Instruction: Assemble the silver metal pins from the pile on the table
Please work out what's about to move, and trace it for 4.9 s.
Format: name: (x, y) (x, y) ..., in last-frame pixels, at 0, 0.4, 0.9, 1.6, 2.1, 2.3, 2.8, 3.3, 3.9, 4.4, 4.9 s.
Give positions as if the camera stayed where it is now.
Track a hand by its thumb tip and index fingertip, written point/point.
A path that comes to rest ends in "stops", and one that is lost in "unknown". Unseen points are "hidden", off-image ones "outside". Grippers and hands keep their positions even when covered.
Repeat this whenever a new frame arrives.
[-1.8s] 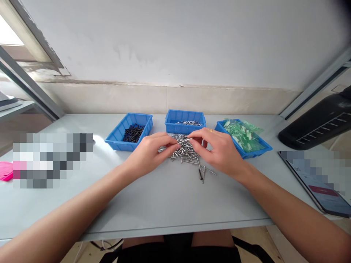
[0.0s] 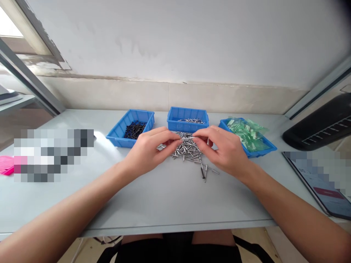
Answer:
small bunch of silver rivet pins: (165, 146) (173, 152) (172, 150) (174, 155) (170, 149) (165, 144) (175, 151) (170, 149) (169, 147) (168, 147) (170, 151)
left hand: (179, 142)/(180, 145) (184, 153)/(188, 151) (183, 152)/(186, 150) (179, 154)/(177, 156) (181, 148)/(181, 150) (180, 141)/(179, 144) (183, 153)/(190, 149) (179, 150)/(180, 150) (181, 145)/(180, 146) (180, 144)/(180, 148) (182, 150)/(180, 156)
right hand: (197, 142)/(193, 140) (188, 153)/(191, 157) (187, 153)/(190, 155) (187, 155)/(184, 154) (197, 144)/(193, 143) (197, 142)/(194, 142) (188, 151)/(194, 158) (191, 150)/(186, 142) (197, 140)/(192, 140) (189, 150)/(188, 151) (198, 145)/(196, 146)

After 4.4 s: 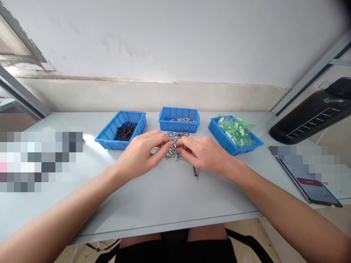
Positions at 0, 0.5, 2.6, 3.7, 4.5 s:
left hand: (170, 144)/(170, 149) (173, 151)/(171, 156) unknown
right hand: (180, 150)/(179, 151) (187, 145)/(185, 146) (199, 121)/(197, 122) (183, 143)/(177, 141) (183, 144)/(177, 143)

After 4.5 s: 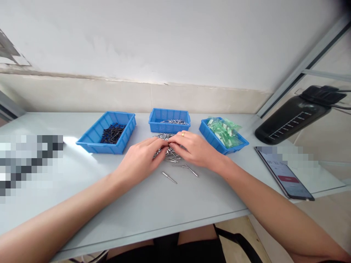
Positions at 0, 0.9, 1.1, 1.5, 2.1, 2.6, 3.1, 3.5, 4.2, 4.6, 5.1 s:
left hand: (166, 151)/(167, 150) (161, 146)/(162, 145) (160, 145)/(160, 145) (163, 144)/(165, 143) (162, 140)/(163, 139) (164, 144)/(164, 149) (165, 146)/(166, 148) (164, 144)/(165, 146) (165, 146)/(167, 148) (167, 150)/(167, 154) (166, 146)/(168, 145)
right hand: (172, 147)/(166, 146) (150, 212)/(150, 201) (158, 170)/(160, 164) (167, 147)/(166, 142) (171, 142)/(169, 142) (173, 141)/(169, 139) (173, 143)/(168, 141) (168, 149)/(166, 147) (171, 144)/(168, 141) (170, 149)/(166, 145) (169, 148)/(170, 148)

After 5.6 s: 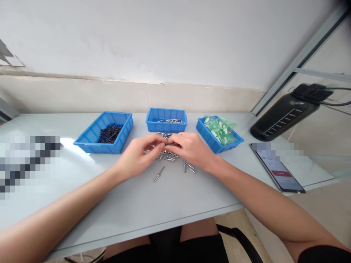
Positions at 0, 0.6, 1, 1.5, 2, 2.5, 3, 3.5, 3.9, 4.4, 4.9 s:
left hand: (165, 145)/(168, 146) (165, 146)/(167, 144) (106, 115)/(96, 118) (156, 149)/(156, 145) (162, 158)/(161, 159) (162, 159)/(162, 160) (167, 175)/(157, 174) (167, 157)/(165, 154) (166, 150)/(165, 152) (164, 149)/(164, 149) (159, 142)/(160, 144)
right hand: (165, 146)/(170, 149) (166, 143)/(168, 148) (165, 150)/(164, 147) (169, 150)/(165, 150) (170, 149)/(167, 151) (170, 150)/(168, 152) (171, 148)/(169, 149) (169, 142)/(162, 141) (169, 141)/(160, 138) (168, 142)/(162, 141) (171, 136)/(165, 133)

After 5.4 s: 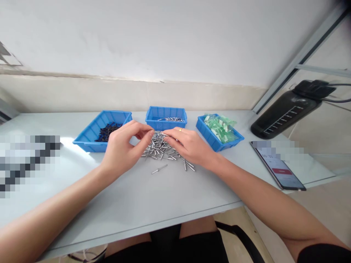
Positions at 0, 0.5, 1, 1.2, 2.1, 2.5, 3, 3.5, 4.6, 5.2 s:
left hand: (152, 134)/(153, 136) (155, 140)/(158, 141) (160, 147)/(160, 151) (160, 148)/(160, 153) (157, 140)/(161, 138) (159, 144)/(161, 141) (156, 137)/(156, 139) (154, 137)/(150, 145) (153, 136)/(153, 137) (153, 137)/(155, 138)
right hand: (166, 140)/(161, 137) (163, 145)/(163, 148) (166, 144)/(161, 142) (166, 145)/(161, 143) (163, 145)/(160, 140) (166, 142)/(162, 140) (167, 138)/(164, 137) (165, 143)/(162, 143) (168, 137)/(164, 138) (166, 140)/(163, 140)

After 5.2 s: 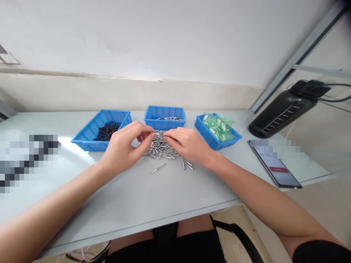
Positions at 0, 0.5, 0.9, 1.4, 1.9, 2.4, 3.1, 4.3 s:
left hand: (152, 137)/(153, 138) (155, 141)/(156, 142) (153, 140)/(153, 139) (153, 141)/(154, 140) (154, 143)/(155, 140) (160, 171)/(156, 170) (157, 147)/(157, 145) (159, 145)/(158, 144)
right hand: (165, 140)/(162, 140) (168, 137)/(162, 132) (166, 141)/(163, 137) (165, 143)/(161, 140) (169, 130)/(171, 138) (169, 138)/(164, 130) (165, 143)/(162, 145) (164, 147)/(164, 150)

